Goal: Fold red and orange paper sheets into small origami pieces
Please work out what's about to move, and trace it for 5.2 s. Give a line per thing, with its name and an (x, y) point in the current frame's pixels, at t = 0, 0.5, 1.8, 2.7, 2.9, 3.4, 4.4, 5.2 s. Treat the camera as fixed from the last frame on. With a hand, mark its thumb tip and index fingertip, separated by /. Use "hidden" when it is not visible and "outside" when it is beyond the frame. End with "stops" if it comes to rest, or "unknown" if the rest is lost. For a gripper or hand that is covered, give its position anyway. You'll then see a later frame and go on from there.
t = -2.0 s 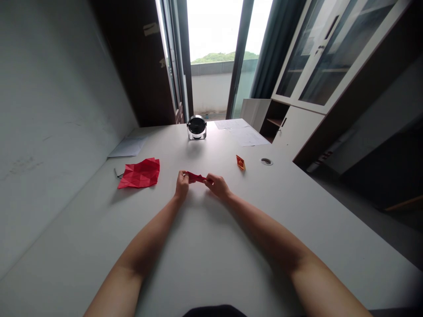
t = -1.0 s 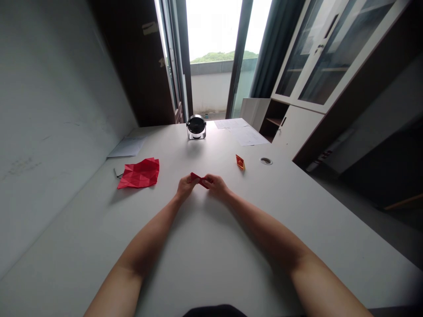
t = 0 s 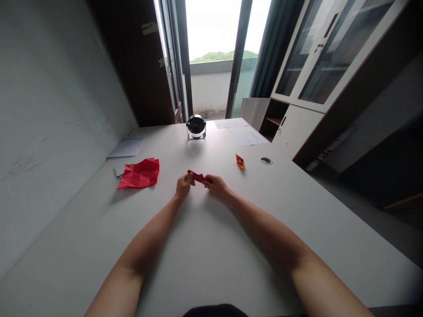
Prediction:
small red origami piece: (198, 177) (222, 167) (242, 160) stops
red origami paper sheet: (141, 173) (141, 173) (141, 173) (137, 171) (139, 170) (189, 170) (204, 184) (201, 188)
creased red paper sheet: hidden hidden hidden (130, 179) (134, 178) (146, 173) stops
left hand: (192, 174)/(195, 181) (191, 176)/(193, 176) (193, 177)/(195, 177) (149, 176)/(147, 172) (148, 177)/(148, 173) (194, 187)/(197, 187) (199, 198)/(200, 180) (195, 186)/(192, 176)
right hand: (203, 182)/(204, 184) (226, 173)/(227, 171) (246, 166)/(242, 166) (239, 169)/(236, 168) (239, 169)/(236, 167) (237, 167)/(234, 166) (206, 193)/(204, 178) (206, 184)/(208, 173)

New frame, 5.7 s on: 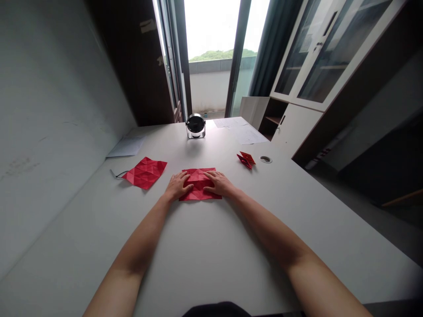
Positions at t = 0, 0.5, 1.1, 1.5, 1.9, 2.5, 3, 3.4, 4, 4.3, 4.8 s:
red origami paper sheet: (199, 184) (199, 182) (199, 181) (202, 182) (199, 181) (196, 179) (197, 178) (195, 179) (195, 176) (202, 178) (205, 178)
left hand: (193, 185)/(191, 176) (187, 182)/(189, 180) (187, 177)/(185, 172) (196, 186)/(197, 177) (194, 184)/(195, 176) (190, 182)/(191, 174) (192, 183)/(189, 174) (190, 183)/(187, 174) (188, 182)/(184, 165) (194, 183)/(197, 181) (200, 193)/(203, 181)
right hand: (204, 189)/(204, 173) (210, 180)/(210, 178) (213, 174)/(212, 168) (212, 176)/(211, 169) (203, 185)/(200, 176) (201, 187)/(198, 178) (202, 185)/(203, 175) (200, 187)/(196, 178) (204, 184)/(200, 176) (208, 182)/(203, 175) (208, 181)/(204, 175)

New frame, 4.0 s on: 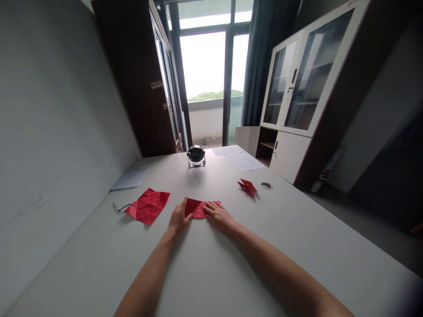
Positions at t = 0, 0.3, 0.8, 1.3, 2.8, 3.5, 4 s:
red origami paper sheet: (198, 209) (204, 210) (207, 209) (211, 208) (203, 214) (202, 212) (200, 213)
left hand: (191, 214)/(186, 196) (196, 215)/(200, 213) (204, 227)/(206, 213) (200, 223)/(202, 213) (197, 211)/(196, 212) (195, 215)/(194, 204) (197, 218)/(197, 208)
right hand: (207, 216)/(202, 208) (210, 214)/(205, 206) (211, 212)/(206, 206) (218, 206)/(218, 199) (209, 207)/(204, 206) (211, 210)/(207, 205) (204, 221)/(201, 209)

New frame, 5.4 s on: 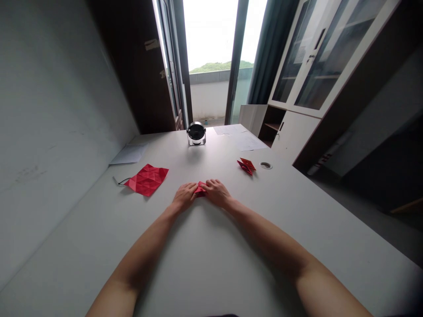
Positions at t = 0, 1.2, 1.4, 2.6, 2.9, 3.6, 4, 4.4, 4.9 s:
right hand: (205, 191)/(202, 187) (216, 185)/(210, 187) (209, 185)/(204, 182) (212, 188)/(207, 184) (208, 192)/(204, 189) (206, 188)/(209, 191) (210, 187)/(211, 187) (206, 190)/(207, 187) (216, 182)/(216, 183)

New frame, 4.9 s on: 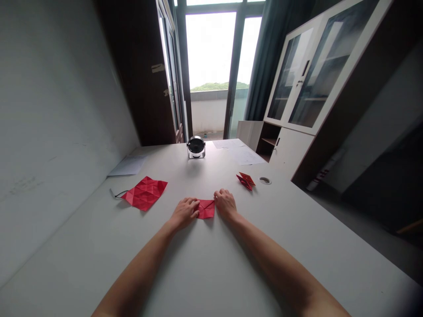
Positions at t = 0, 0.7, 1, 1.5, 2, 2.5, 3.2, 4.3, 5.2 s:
red origami paper sheet: (206, 209) (205, 213) (201, 201) (201, 197) (200, 206) stops
left hand: (198, 211)/(202, 202) (196, 206)/(200, 205) (191, 198)/(193, 200) (191, 197)/(193, 197) (194, 209)/(198, 200) (195, 208)/(196, 210) (195, 208)/(203, 201) (198, 210)/(202, 201) (198, 210)/(200, 206)
right hand: (215, 197)/(215, 198) (208, 198)/(208, 201) (210, 195)/(206, 194) (204, 202)/(203, 201) (210, 205)/(206, 207) (208, 202)/(210, 206) (204, 205)/(208, 203) (211, 200)/(211, 200) (215, 197)/(215, 198)

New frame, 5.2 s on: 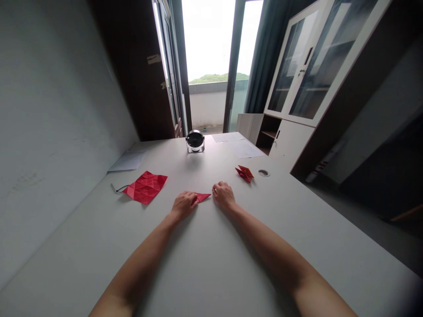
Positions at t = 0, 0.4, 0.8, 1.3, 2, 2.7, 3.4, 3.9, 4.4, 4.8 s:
left hand: (198, 202)/(199, 199) (199, 203)/(199, 200) (197, 200)/(199, 200) (194, 199)/(196, 196) (189, 194)/(194, 192) (192, 196)/(195, 191) (195, 198)/(198, 194) (194, 197)/(198, 193) (198, 204)/(202, 196) (198, 204)/(203, 197)
right hand: (214, 190)/(214, 191) (209, 192)/(209, 194) (207, 194)/(207, 196) (201, 201)/(198, 199) (200, 197)/(197, 192) (207, 194)/(202, 193) (205, 195)/(201, 194) (205, 196)/(201, 196) (208, 194)/(207, 194) (208, 196)/(202, 190)

